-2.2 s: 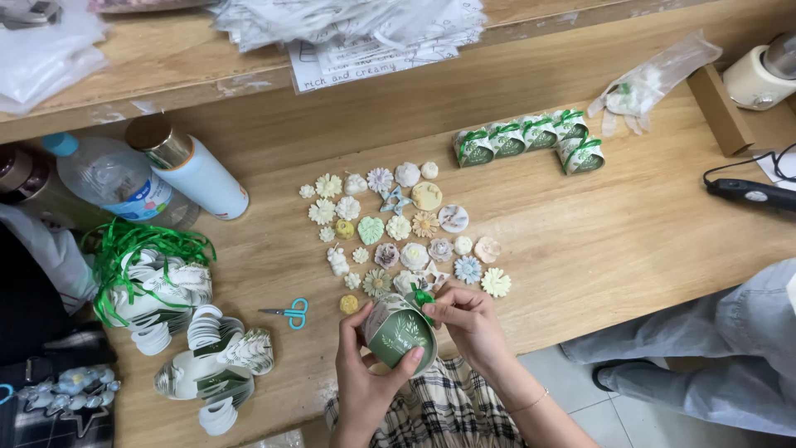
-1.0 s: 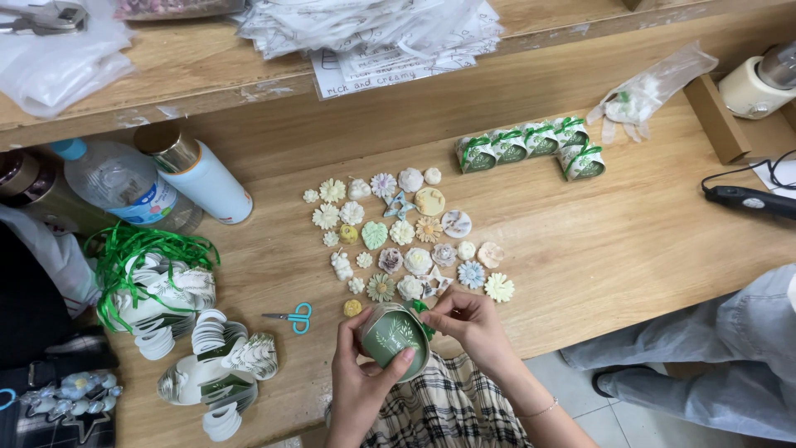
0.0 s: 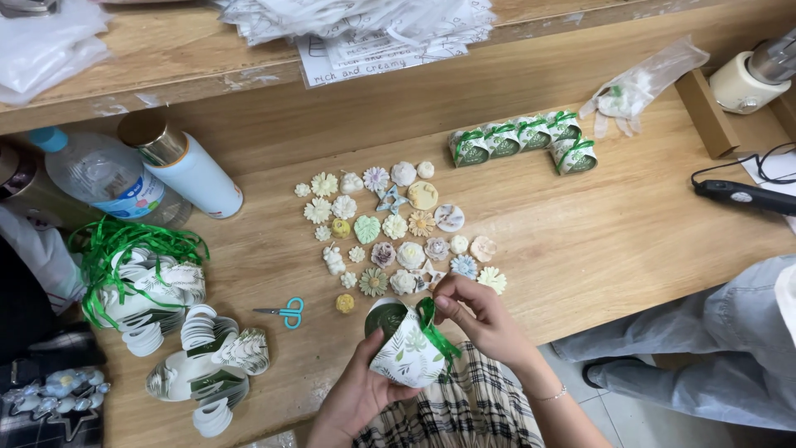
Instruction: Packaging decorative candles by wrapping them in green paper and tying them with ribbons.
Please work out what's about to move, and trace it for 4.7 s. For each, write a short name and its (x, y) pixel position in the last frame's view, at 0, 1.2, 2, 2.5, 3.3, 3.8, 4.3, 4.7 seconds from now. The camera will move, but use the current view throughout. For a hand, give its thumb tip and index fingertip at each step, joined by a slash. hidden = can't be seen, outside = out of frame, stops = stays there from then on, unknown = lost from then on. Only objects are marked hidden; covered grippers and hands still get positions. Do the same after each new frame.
green and white leaf-print paper gift box: (405, 343) (397, 304) (383, 344) (346, 361) (331, 355) (386, 340) (426, 299) (442, 290)
green satin ribbon: (432, 326) (425, 275) (417, 329) (389, 340) (372, 345) (424, 328) (462, 293) (466, 278)
left hand: (376, 335)/(413, 337) (409, 320)/(377, 271) (372, 344)/(378, 320) (354, 377)/(332, 322) (338, 367)/(322, 318) (392, 351)/(378, 302) (431, 303)/(415, 276) (453, 294)/(421, 264)
right hand: (438, 304)/(436, 310) (443, 274)/(431, 280) (429, 313)/(428, 327) (383, 309)/(378, 300) (404, 301)/(395, 291) (429, 303)/(427, 313) (496, 272)/(484, 276) (475, 273)/(465, 251)

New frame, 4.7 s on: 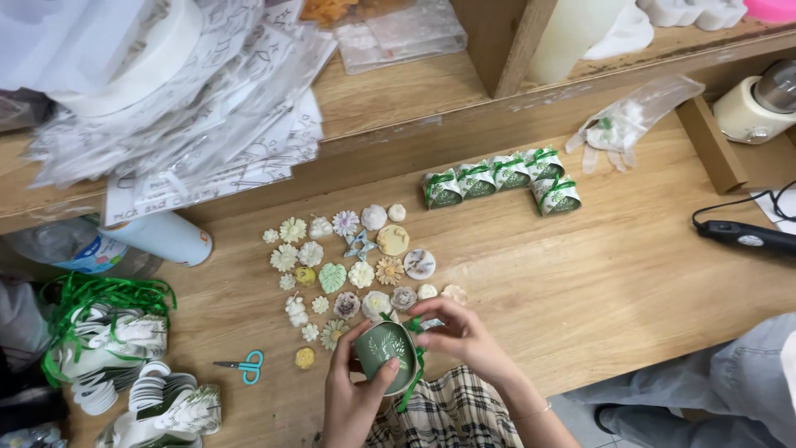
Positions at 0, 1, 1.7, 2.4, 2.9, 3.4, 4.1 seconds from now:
green and white leaf-print paper gift box: (387, 356) (363, 384) (268, 404) hidden hidden outside outside
green satin ribbon: (414, 342) (408, 351) (307, 374) (259, 349) (14, 301) hidden hidden
left hand: (395, 363)/(370, 324) (350, 385)/(358, 353) (275, 421)/(252, 366) unknown
right hand: (420, 339)/(413, 314) (455, 319)/(448, 304) (306, 390)/(310, 364) (305, 311)/(300, 318) outside/(1, 252) (143, 290)/(145, 256) outside/(303, 422)

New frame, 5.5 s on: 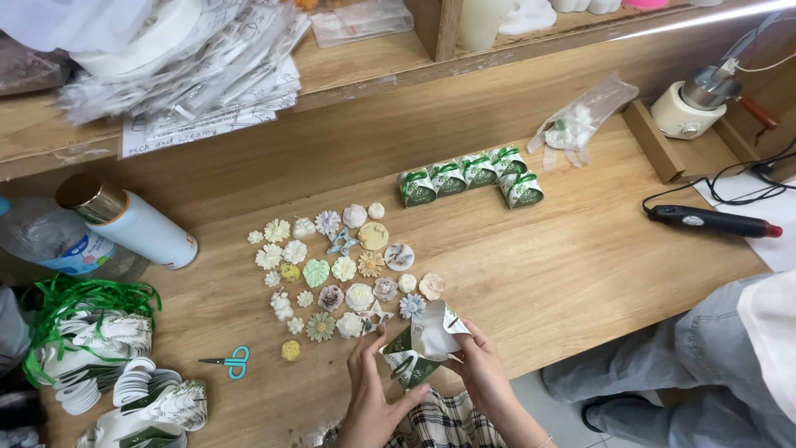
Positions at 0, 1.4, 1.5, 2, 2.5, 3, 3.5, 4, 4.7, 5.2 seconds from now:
green and white leaf-print paper gift box: (423, 345) (337, 353) (337, 340) (331, 352) (309, 378) (322, 375) (279, 390) (141, 394) (96, 432) (159, 399)
printed translucent sachet: (434, 336) hidden hidden (312, 357) (310, 374) (304, 376) (374, 326) (352, 348) (296, 376) (296, 376)
small white flower candle: hidden hidden hidden hidden hidden hidden (367, 330) (350, 351) (310, 374) (310, 374)
left hand: (424, 386)/(382, 339) (283, 385)/(282, 382) (274, 374)/(274, 379) (253, 386)/(247, 394) (260, 399)/(251, 399) (293, 396)/(284, 390) (212, 430)/(219, 423) (101, 422)/(126, 413) (91, 427)/(100, 404) (110, 431)/(89, 424)
right hand: (454, 329)/(441, 319) (333, 352)/(337, 318) (352, 328)/(333, 326) (377, 341)/(371, 355) (330, 360)/(330, 352) (328, 374)/(340, 365) (390, 332)/(389, 334) (365, 345)/(380, 324) (135, 411)/(125, 406) (172, 406)/(176, 396)

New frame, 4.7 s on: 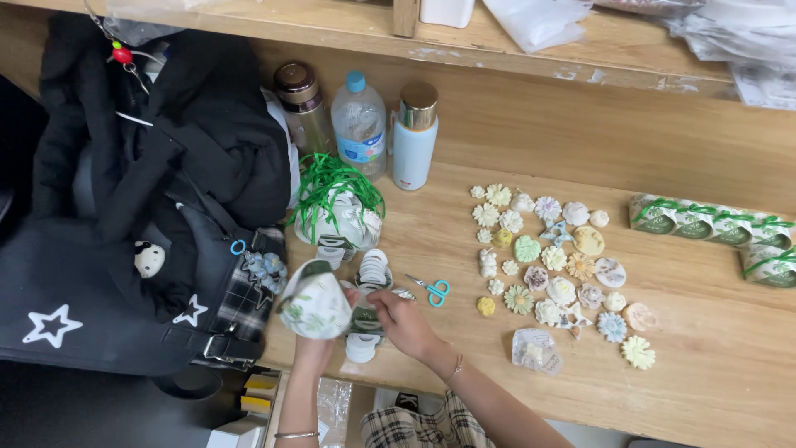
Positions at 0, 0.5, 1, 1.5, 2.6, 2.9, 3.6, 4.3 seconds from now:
green and white leaf-print paper gift box: (316, 302) (362, 303) (364, 314) stops
printed translucent sachet: (535, 350) (535, 350) (535, 350) (535, 350) (628, 368) (644, 367) (635, 355) (605, 317)
small white flower candle: (535, 355) (535, 355) (535, 355) (535, 355) (619, 357) (632, 359) (630, 353) hidden
left hand: (333, 299)/(338, 285) (347, 310)/(333, 296) (343, 329)/(333, 325) (343, 338)/(337, 318) (596, 379)/(582, 342) (619, 372)/(587, 312) (583, 344)/(574, 330) (567, 314)/(569, 302)
right hand: (378, 306)/(371, 298) (382, 316)/(385, 309) (380, 338)/(387, 289) (557, 370)/(569, 360) (653, 393)/(637, 382) (665, 374)/(654, 369) (654, 352)/(644, 344) (627, 369)/(633, 349)

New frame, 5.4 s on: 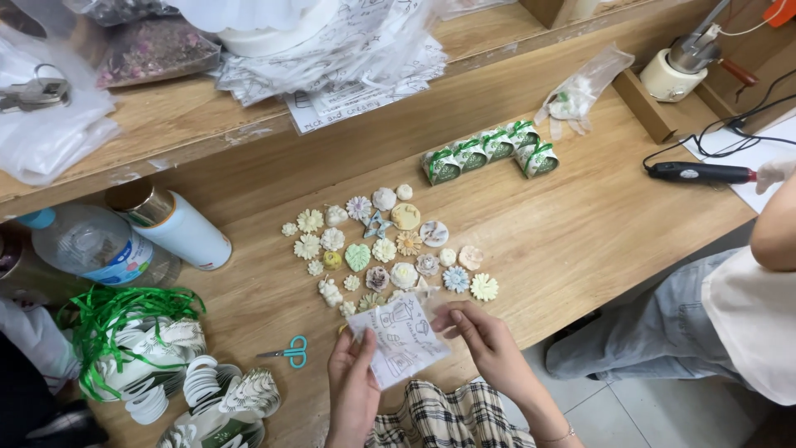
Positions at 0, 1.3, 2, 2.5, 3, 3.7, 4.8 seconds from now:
printed translucent sachet: (398, 339) (421, 332) (417, 365) (413, 390) (389, 400) outside (305, 424)
small white flower candle: hidden hidden (462, 268) (440, 266) (413, 290) (402, 308) (375, 347)
left hand: (368, 334)/(373, 321) (405, 344)/(397, 338) unknown
right hand: (455, 314)/(437, 314) (443, 315)/(436, 310) (472, 236)/(431, 240) (456, 221)/(405, 222) (417, 260)/(380, 254) (403, 317)/(391, 302) (385, 354)/(379, 337)

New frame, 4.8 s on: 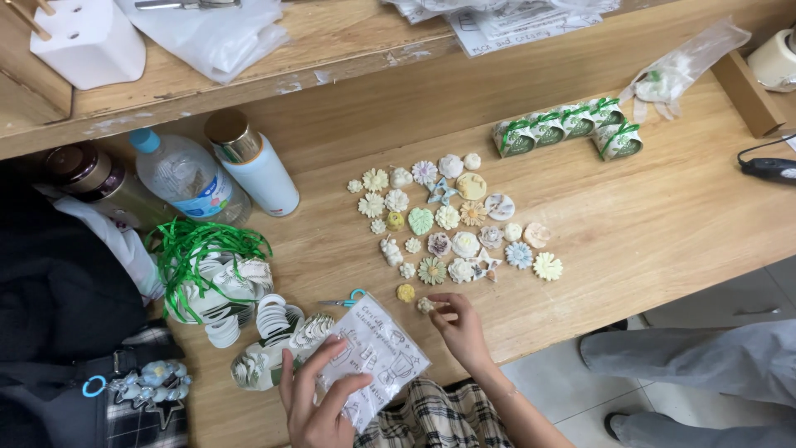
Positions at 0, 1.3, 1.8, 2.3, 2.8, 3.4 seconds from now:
printed translucent sachet: (371, 358) (475, 269) (591, 192) (625, 140) (680, 34) outside
stack of printed sachets: (510, 15) (510, 15) (510, 15) outside outside outside
left hand: (349, 392)/(363, 380) (482, 246)/(460, 227) outside outside outside outside
right hand: (434, 313)/(430, 297) (530, 278)/(529, 275) (626, 210)/(645, 180) (676, 151)/(680, 97) (744, 42)/outside outside

